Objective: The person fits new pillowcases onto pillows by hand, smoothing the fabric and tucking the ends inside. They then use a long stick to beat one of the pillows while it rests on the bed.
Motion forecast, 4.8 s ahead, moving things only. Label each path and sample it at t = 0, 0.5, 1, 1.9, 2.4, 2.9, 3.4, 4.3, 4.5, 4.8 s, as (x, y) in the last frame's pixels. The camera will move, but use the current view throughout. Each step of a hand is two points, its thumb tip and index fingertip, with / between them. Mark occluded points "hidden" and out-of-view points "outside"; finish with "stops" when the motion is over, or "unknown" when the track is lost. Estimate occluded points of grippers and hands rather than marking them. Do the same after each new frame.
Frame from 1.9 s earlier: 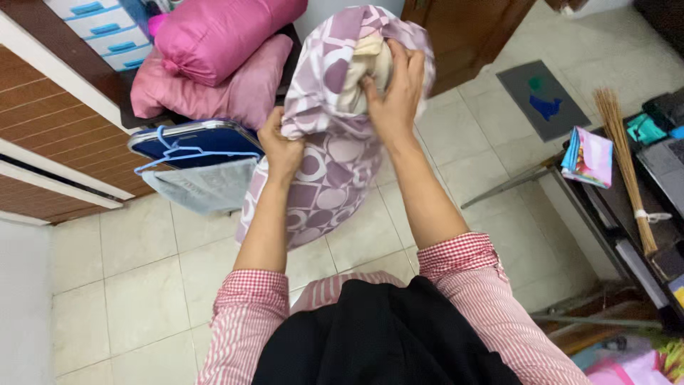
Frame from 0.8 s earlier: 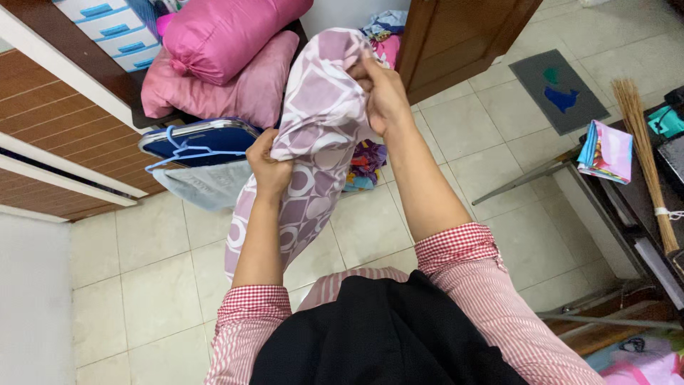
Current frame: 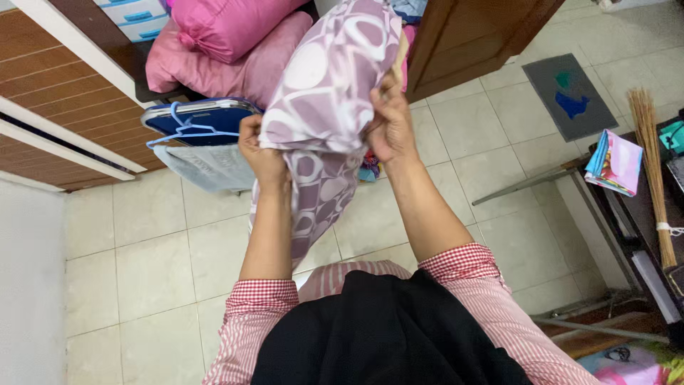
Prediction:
pillow in mauve circle-patterned pillowcase: (321, 134) (324, 134) (361, 150) (512, 215) outside outside outside outside outside outside
left hand: (276, 121)/(267, 122) (268, 154)/(260, 108) (323, 141)/(308, 108) (616, 284)/(640, 285) outside outside outside outside outside outside
right hand: (374, 95)/(379, 72) (376, 92)/(385, 41) (378, 120)/(379, 117) (613, 278)/(576, 262) outside outside outside outside outside outside

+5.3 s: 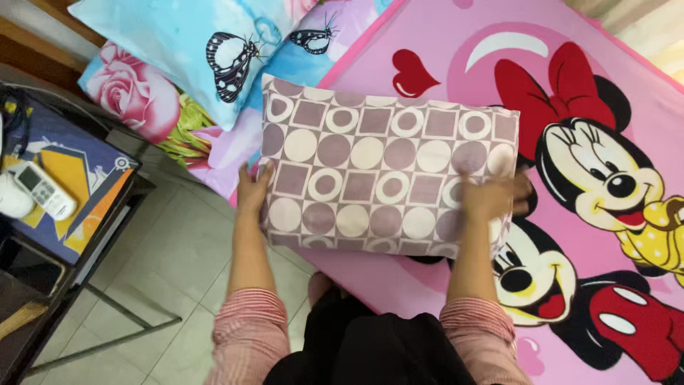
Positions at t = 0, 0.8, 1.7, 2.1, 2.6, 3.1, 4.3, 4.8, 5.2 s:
pillow in mauve circle-patterned pillowcase: (385, 171) (387, 140) (391, 144) (380, 145) (361, 147) outside outside outside outside
left hand: (276, 163)/(256, 158) (289, 209)/(292, 212) (355, 147)/(338, 120) (291, 158)/(260, 155) (266, 156)/(254, 147) (23, 66)/(31, 59) outside/(107, 16) outside outside
right hand: (471, 168)/(507, 164) (351, 209)/(356, 176) (437, 133)/(464, 107) (445, 172)/(487, 163) (430, 150)/(421, 139) outside outside outside outside

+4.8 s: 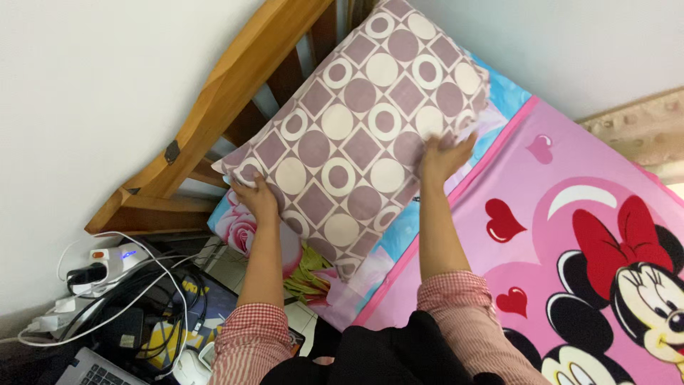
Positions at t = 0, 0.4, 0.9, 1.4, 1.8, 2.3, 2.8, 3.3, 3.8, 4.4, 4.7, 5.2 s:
pillow in mauve circle-patterned pillowcase: (358, 139) (369, 156) (358, 138) stops
long tan stick broom: outside outside outside outside outside outside outside (330, 194) (355, 165) (342, 196) (369, 144) (325, 164)
left hand: (260, 172)/(233, 179) (359, 188)/(338, 159) (342, 184)/(325, 162) (327, 211)/(309, 189) (296, 310)/(289, 295) outside outside outside (364, 300)/(345, 279) (377, 256)/(347, 230) (381, 242)/(361, 210) (368, 235)/(331, 209)
right hand: (432, 131)/(476, 127) (379, 111)/(393, 88) (353, 153)/(355, 124) (384, 187)/(395, 162) (301, 289)/(295, 283) outside outside (337, 326)/(341, 317) (427, 277)/(433, 260) (461, 246)/(462, 235) (462, 219)/(467, 211) (405, 232)/(408, 221)

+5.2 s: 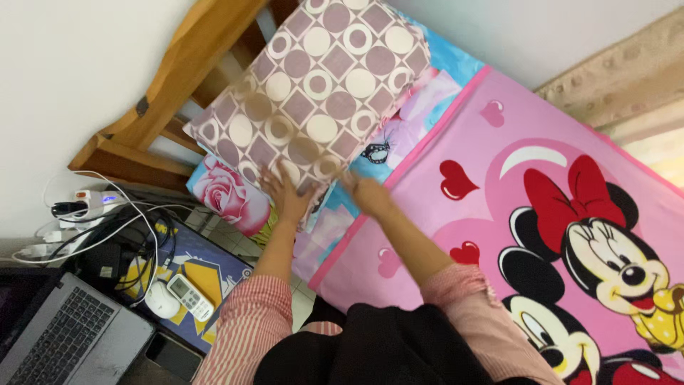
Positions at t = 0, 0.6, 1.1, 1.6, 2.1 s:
long tan stick broom: (283, 128) (254, 181) (270, 117) (85, 287) outside
left hand: (315, 186)/(277, 160) (273, 208)/(276, 201) (279, 237)/(271, 224) (200, 324)/(189, 309) outside
right hand: (347, 182)/(352, 173) (351, 218)/(356, 210) (372, 179)/(377, 181) (222, 301)/(227, 285) outside

